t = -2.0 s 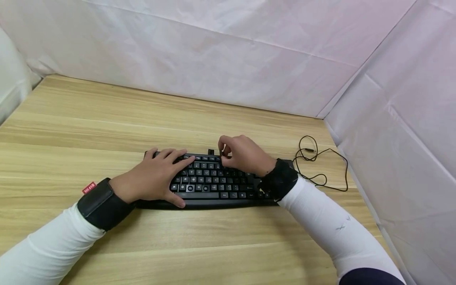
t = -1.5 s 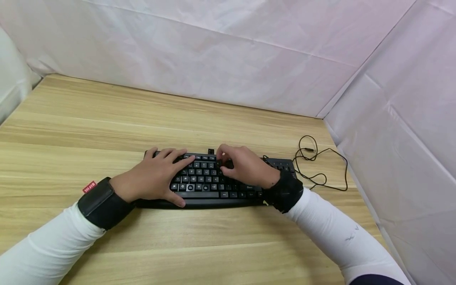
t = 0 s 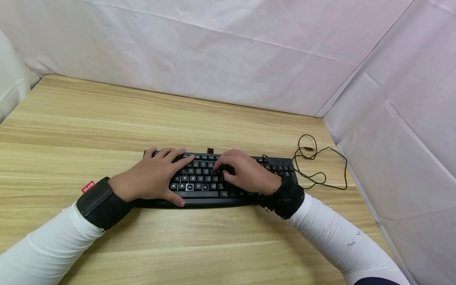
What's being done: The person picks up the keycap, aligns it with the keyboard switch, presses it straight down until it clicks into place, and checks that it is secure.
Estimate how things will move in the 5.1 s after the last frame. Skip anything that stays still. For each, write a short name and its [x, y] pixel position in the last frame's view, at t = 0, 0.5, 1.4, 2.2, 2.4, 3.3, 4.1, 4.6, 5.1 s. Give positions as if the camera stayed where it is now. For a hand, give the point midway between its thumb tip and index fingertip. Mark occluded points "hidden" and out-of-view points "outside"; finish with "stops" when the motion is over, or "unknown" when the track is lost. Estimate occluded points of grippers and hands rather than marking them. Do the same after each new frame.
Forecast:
black keycap: [219, 171] [217, 175] [217, 177] [198, 185] [191, 188] [189, 188] [189, 187] hidden hidden
right hand: [218, 172] [217, 177] [217, 178] [198, 187] [192, 190] [190, 192] [191, 193] stops

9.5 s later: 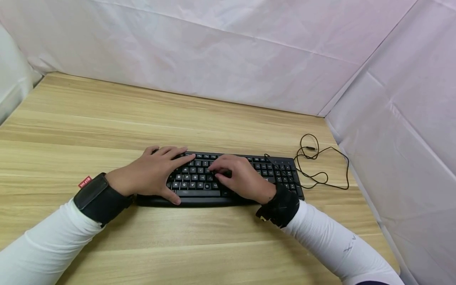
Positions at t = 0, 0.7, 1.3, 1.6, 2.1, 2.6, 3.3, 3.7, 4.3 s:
black keycap: [212, 173] [212, 175] [213, 175] [212, 176] [213, 179] [215, 179] [207, 182] stops
right hand: [211, 175] [211, 177] [212, 175] [212, 176] [212, 181] [214, 181] [206, 185] stops

